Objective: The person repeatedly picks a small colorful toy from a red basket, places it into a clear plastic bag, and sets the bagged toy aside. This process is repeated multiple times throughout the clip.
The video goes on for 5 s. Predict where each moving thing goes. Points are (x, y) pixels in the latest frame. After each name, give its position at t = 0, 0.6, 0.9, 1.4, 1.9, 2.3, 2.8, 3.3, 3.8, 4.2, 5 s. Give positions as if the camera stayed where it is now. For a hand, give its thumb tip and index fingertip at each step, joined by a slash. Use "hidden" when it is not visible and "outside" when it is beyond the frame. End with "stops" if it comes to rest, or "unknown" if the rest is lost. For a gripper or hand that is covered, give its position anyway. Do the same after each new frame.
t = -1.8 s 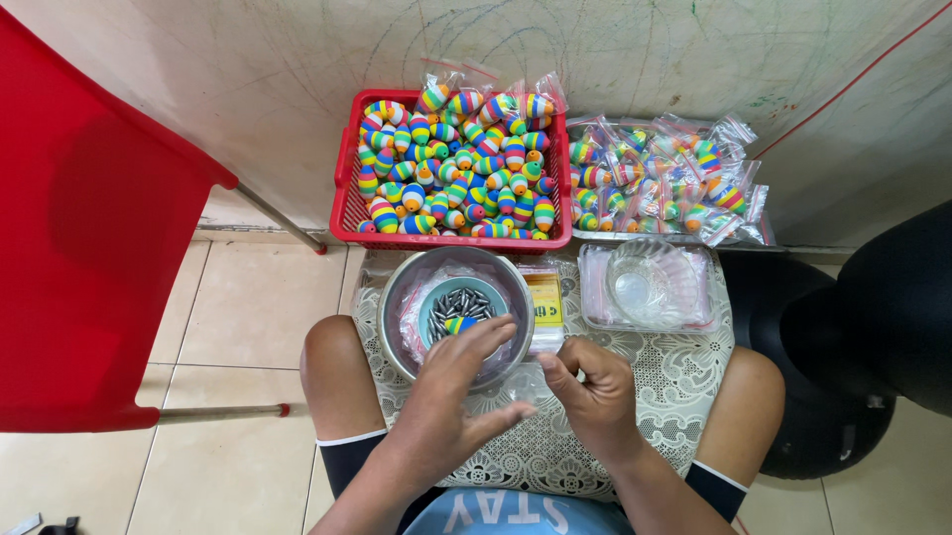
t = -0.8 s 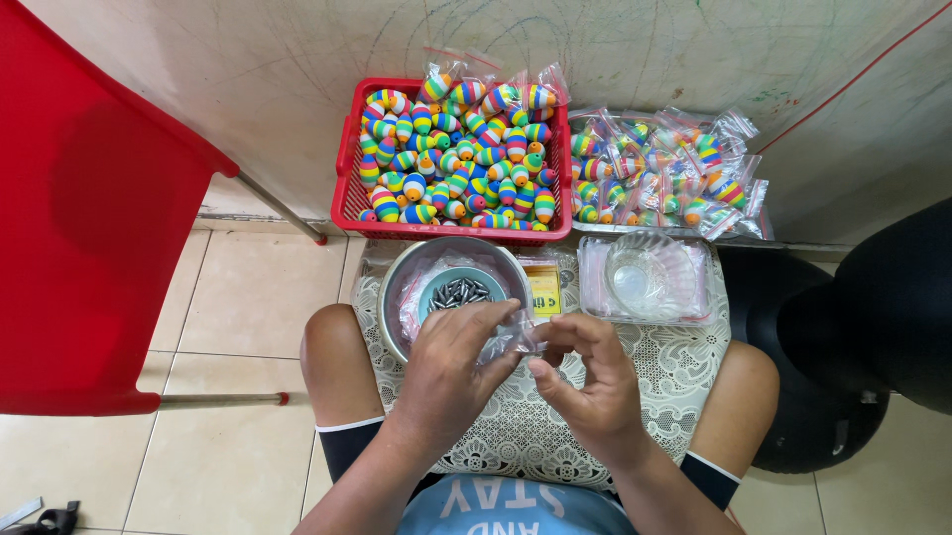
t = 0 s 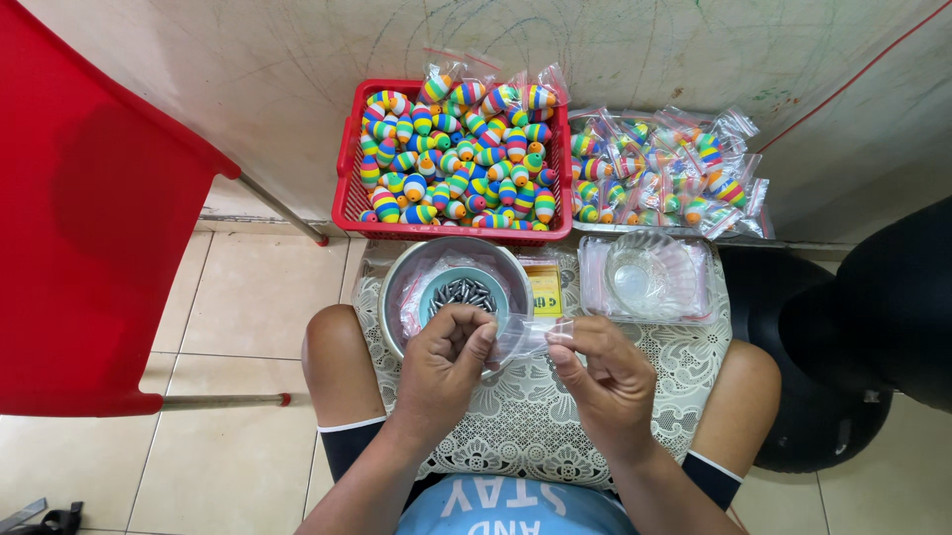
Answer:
striped toy with wide blue band: (462, 316) (462, 316) (462, 316) (462, 316) (462, 316) (454, 316) (503, 276) (494, 313) (489, 326) (477, 326) (479, 347)
small clear zip bag: (521, 339) (497, 351) (498, 351) (492, 355) (399, 321) (393, 320) (431, 317) (467, 330) (492, 325) (488, 325) (490, 345)
left hand: (490, 329)/(494, 333) (512, 355)/(505, 332) (516, 362)/(504, 331) (516, 363)/(503, 336) (426, 326)/(403, 289) (426, 324)/(390, 285) (458, 327)/(426, 283) (505, 337)/(481, 289) (513, 341)/(501, 298) (498, 345)/(479, 287) (513, 357)/(498, 335)
right hand: (554, 354)/(553, 346) (511, 383)/(494, 357) (510, 379)/(500, 347) (505, 382)/(494, 356) (562, 326)/(554, 310) (462, 330)/(457, 300) (516, 291)/(522, 251) (508, 330)/(526, 301) (499, 336)/(513, 329) (516, 334)/(513, 337) (522, 356)/(520, 351)

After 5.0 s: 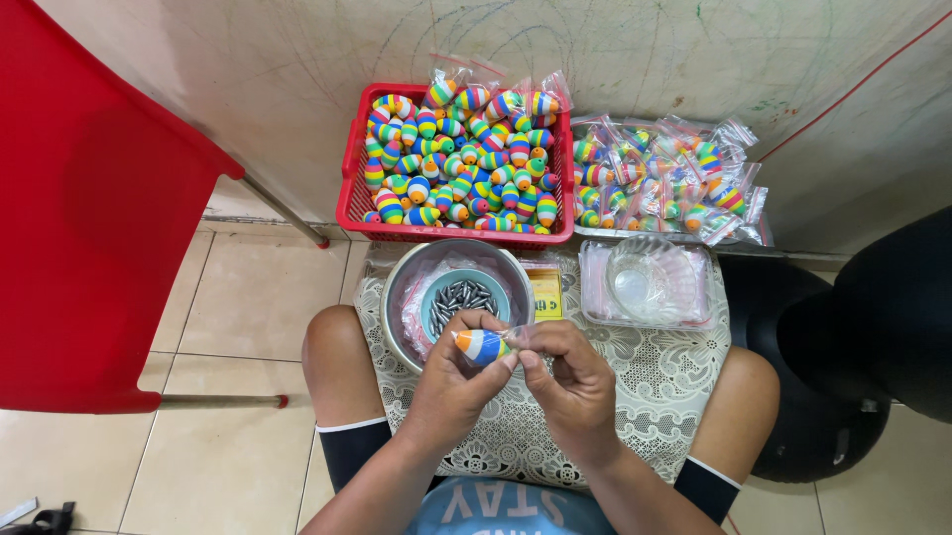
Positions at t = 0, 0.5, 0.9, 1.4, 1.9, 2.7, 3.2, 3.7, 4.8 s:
striped toy with wide blue band: (482, 346) (509, 367) (512, 380) (507, 383) (502, 359) (492, 361) (483, 363) (484, 366) (494, 370)
small clear zip bag: (492, 345) (511, 360) (512, 371) (507, 372) (505, 354) (498, 357) (489, 357) (490, 358) (503, 367)
left hand: (514, 357)/(500, 336) (516, 349)/(518, 344) (521, 355)/(520, 356) (518, 354)/(514, 358) (497, 337)/(496, 341) (527, 361)/(524, 340) (520, 355)/(517, 354) (519, 352)/(517, 357) (521, 372)/(518, 370)
right hand: (524, 356)/(521, 352) (524, 363)/(530, 358) (525, 361)/(525, 363) (520, 363)/(518, 367) (521, 365)/(523, 364) (522, 361)/(531, 365) (522, 364)/(522, 359) (522, 360)/(520, 358) (517, 377)/(510, 363)

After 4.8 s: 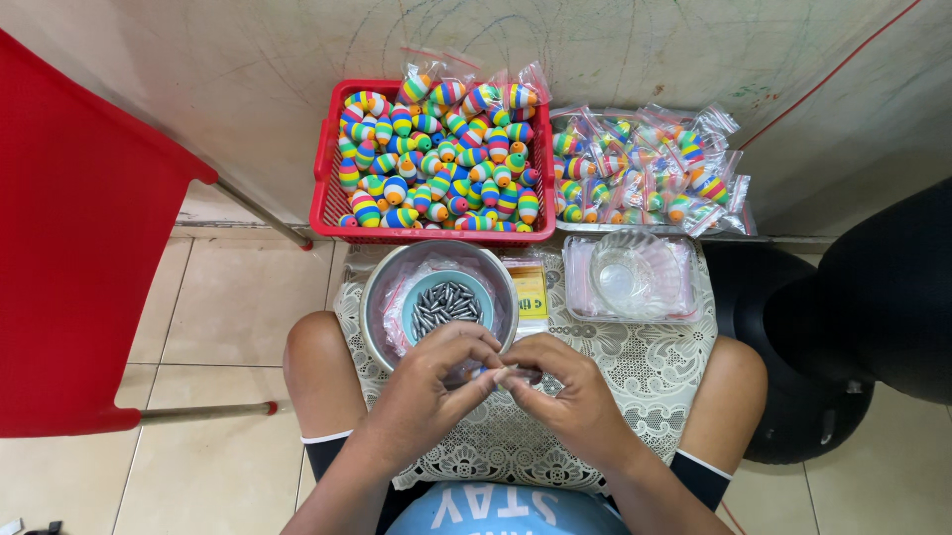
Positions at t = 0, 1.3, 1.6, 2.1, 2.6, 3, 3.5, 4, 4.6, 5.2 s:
striped toy with wide blue band: (476, 376) (574, 167) stops
small clear zip bag: (485, 373) (579, 153) stops
small clear zip bag: hidden hidden hidden hidden hidden hidden (385, 281) (456, 295) (485, 344) (507, 352)
left hand: (504, 377)/(501, 375) (402, 332)/(404, 320) (383, 318)/(381, 311) (380, 328)/(380, 322) (389, 311)/(388, 299) (396, 308)/(392, 307) (356, 288)/(337, 268) (425, 296)/(418, 290) (455, 355)/(437, 320) (527, 382)/(510, 330)
right hand: (500, 382)/(493, 367) (597, 132)/(590, 128) (586, 172)/(580, 158) (544, 242)/(535, 241) (477, 313)/(471, 287) (481, 289)/(481, 284) (468, 282)/(469, 270) (483, 317)/(475, 314) (525, 332)/(525, 356) (569, 346)/(544, 340)

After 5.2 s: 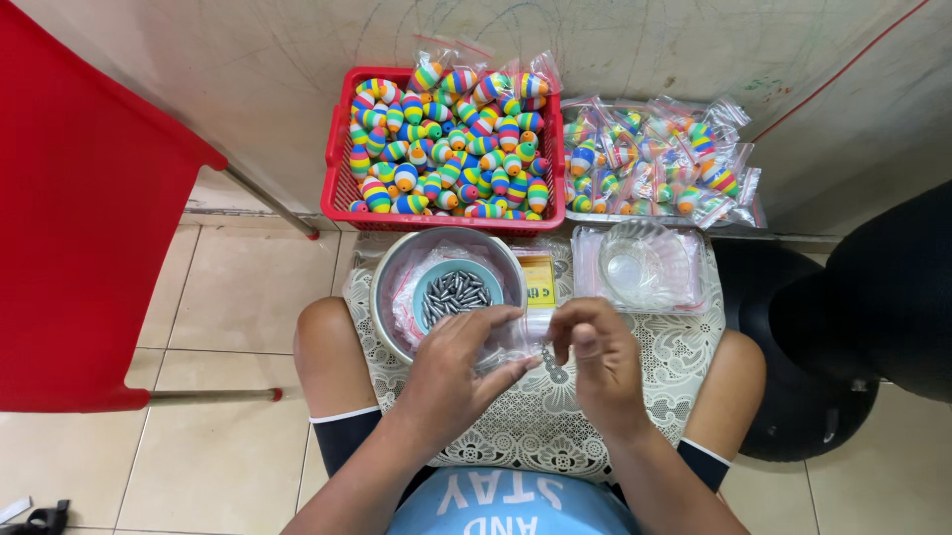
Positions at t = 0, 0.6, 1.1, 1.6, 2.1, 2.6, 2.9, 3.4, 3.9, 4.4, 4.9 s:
small clear zip bag: (516, 336) (512, 347) (526, 346) (512, 334) (488, 355) (477, 349) (471, 335) (409, 320) (405, 314) (441, 296) (479, 309)
striped toy with red band: hidden hidden hidden hidden hidden hidden (524, 154) (524, 154) (528, 136) (527, 247) (517, 296)
left hand: (535, 366)/(519, 315) (535, 367)/(517, 320) (536, 359)/(526, 320) (480, 335)/(474, 326) (501, 353)/(503, 326) (502, 353)/(489, 319) (497, 348)/(482, 311) (429, 328)/(418, 288) (431, 320)/(409, 278) (479, 299)/(446, 245) (517, 320)/(497, 271)
right hand: (579, 331)/(553, 325) (541, 369)/(555, 334) (530, 370)/(529, 345) (551, 355)/(546, 348) (492, 381)/(481, 364) (509, 359)/(491, 345) (498, 353)/(481, 338) (542, 161)/(534, 134) (535, 154)/(544, 131) (534, 266)/(546, 209) (526, 311)/(541, 281)

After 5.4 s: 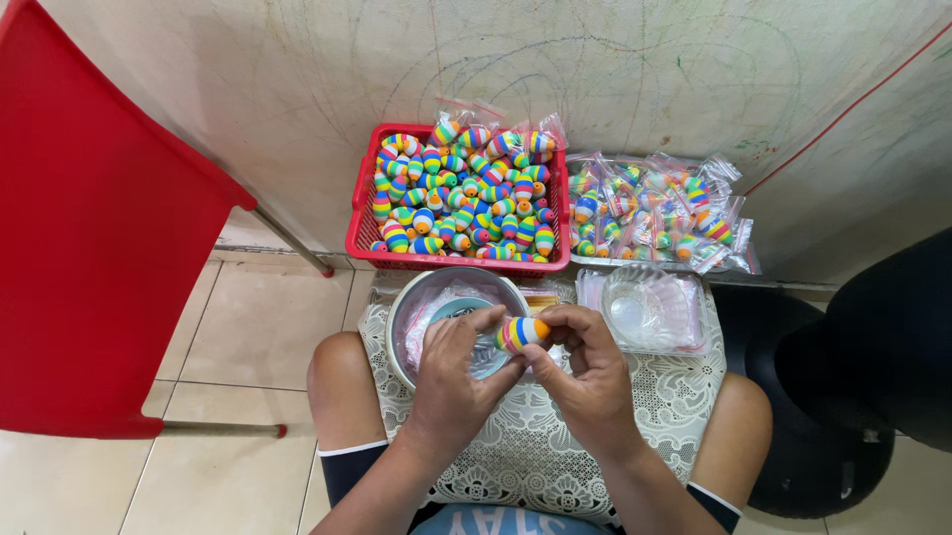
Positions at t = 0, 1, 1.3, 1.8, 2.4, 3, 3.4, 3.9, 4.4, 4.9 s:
small clear zip bag: (491, 351) (504, 348) (501, 350) (504, 356) (518, 378) (503, 377) (502, 375) (504, 372) (507, 368) (511, 366)
striped toy with red band: (521, 333) (496, 351) (489, 355) (492, 363) (515, 385) (492, 379) (491, 376) (491, 372) (494, 369) (483, 362)
left hand: (527, 359)/(502, 314) (528, 372)/(481, 294) (506, 358)/(498, 320) (513, 372)/(493, 311) (523, 368)/(522, 367) (529, 372)/(523, 372) (529, 371)/(521, 373) (518, 368)/(510, 372) (499, 354)/(496, 355) (500, 362)/(495, 358)
right hand: (527, 350)/(542, 321) (530, 348)/(526, 350) (530, 358)/(520, 352) (529, 365)/(533, 363) (530, 374)/(531, 371) (530, 378)/(528, 382) (529, 377)/(530, 382) (525, 382)/(529, 389) (521, 388)/(525, 394) (524, 386)/(525, 353)

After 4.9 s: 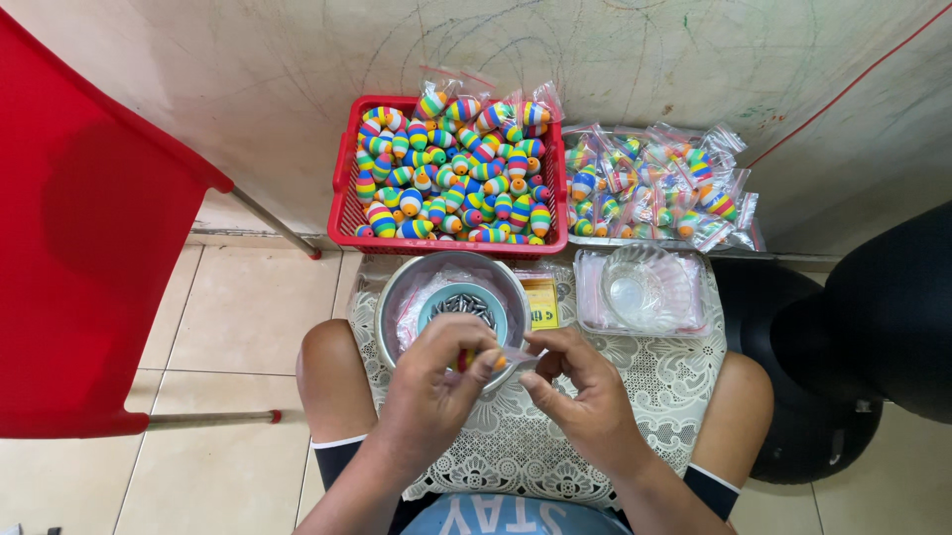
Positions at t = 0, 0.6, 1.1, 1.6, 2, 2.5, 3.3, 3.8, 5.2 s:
small clear zip bag: (509, 358) (544, 365) (797, 211) (724, 128) (708, 130) (706, 131) (694, 140) (705, 139) (696, 140)
striped toy with red band: (479, 360) (532, 368) (779, 211) (716, 132) (698, 136) (697, 138) (686, 144) (693, 141) (684, 142)
left hand: (497, 357)/(492, 352) (487, 360)/(477, 322) (435, 352)/(431, 322) (439, 353)/(436, 325) (440, 350)/(438, 324) (445, 349)/(442, 324) (450, 351)/(445, 323) (421, 338)/(413, 317) (437, 339)/(432, 322)
right hand: (523, 377)/(523, 342) (561, 369)/(548, 354) (825, 216)/(821, 209) (740, 122)/(737, 126) (724, 120)/(723, 131) (724, 129)/(720, 140) (697, 145)/(699, 140) (711, 122)/(710, 120) (518, 231)/(522, 197)

